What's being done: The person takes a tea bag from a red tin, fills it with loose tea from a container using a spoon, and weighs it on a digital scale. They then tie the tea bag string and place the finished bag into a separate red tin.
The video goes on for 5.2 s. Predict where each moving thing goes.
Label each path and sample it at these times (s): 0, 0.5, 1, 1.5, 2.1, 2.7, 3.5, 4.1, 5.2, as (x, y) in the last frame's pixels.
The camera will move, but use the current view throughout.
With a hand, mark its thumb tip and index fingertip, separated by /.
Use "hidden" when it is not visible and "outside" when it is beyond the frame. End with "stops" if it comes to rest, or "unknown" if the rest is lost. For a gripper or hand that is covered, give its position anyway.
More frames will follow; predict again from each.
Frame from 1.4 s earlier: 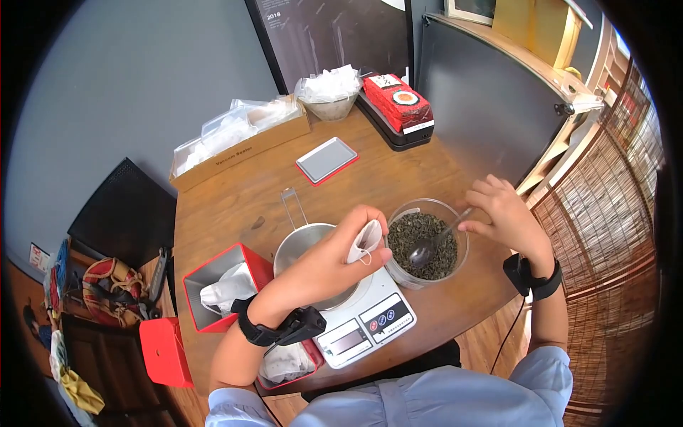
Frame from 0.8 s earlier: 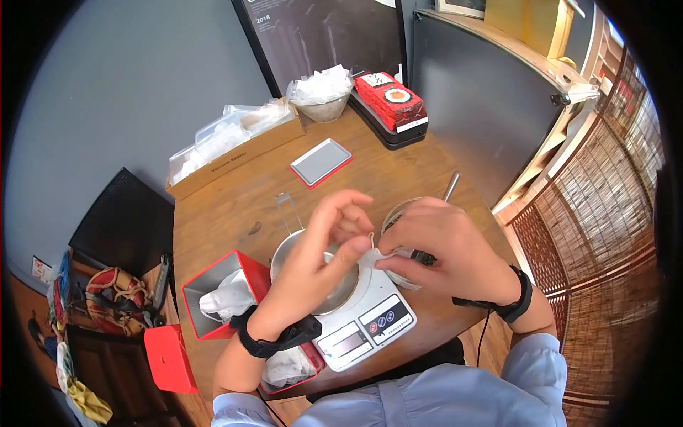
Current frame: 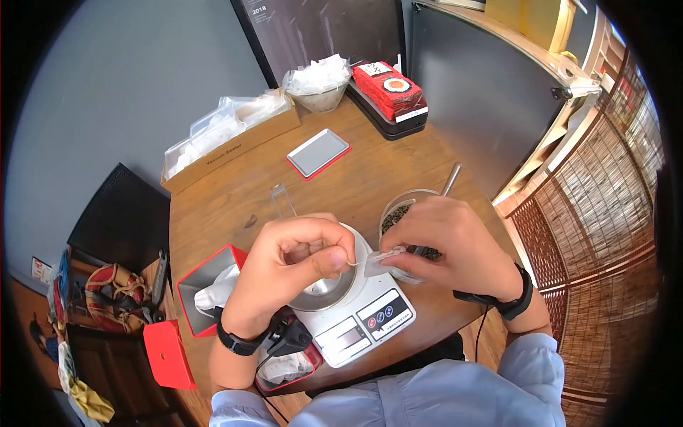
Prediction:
white drawstring tea bag: (379, 263) (380, 259) (378, 258) (357, 272) (337, 285) (198, 261) (230, 287) stops
left hand: (346, 256)/(347, 256) (314, 235)/(322, 241) (346, 239)/(348, 242) (317, 231)/(315, 227) (318, 288)/(326, 278) (186, 281)/(188, 266) (215, 311)/(233, 302) (211, 302)/(218, 302) (214, 301)/(226, 292)
right hand: (388, 259)/(390, 249) (384, 248)/(377, 236) (387, 252)/(385, 243) (394, 242)/(389, 213) (394, 241)/(386, 214) (397, 240)/(385, 214) (398, 239)/(387, 212) (393, 244)/(386, 215) (399, 242)/(383, 212)

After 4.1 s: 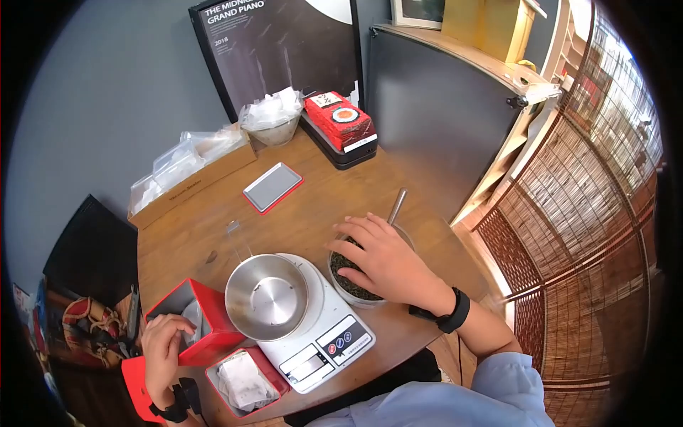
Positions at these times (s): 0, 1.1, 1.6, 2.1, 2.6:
left hand: (178, 334)/(185, 334) (181, 334)/(191, 325) (180, 336)/(190, 327) (186, 345)/(197, 346) (174, 349)/(192, 340)

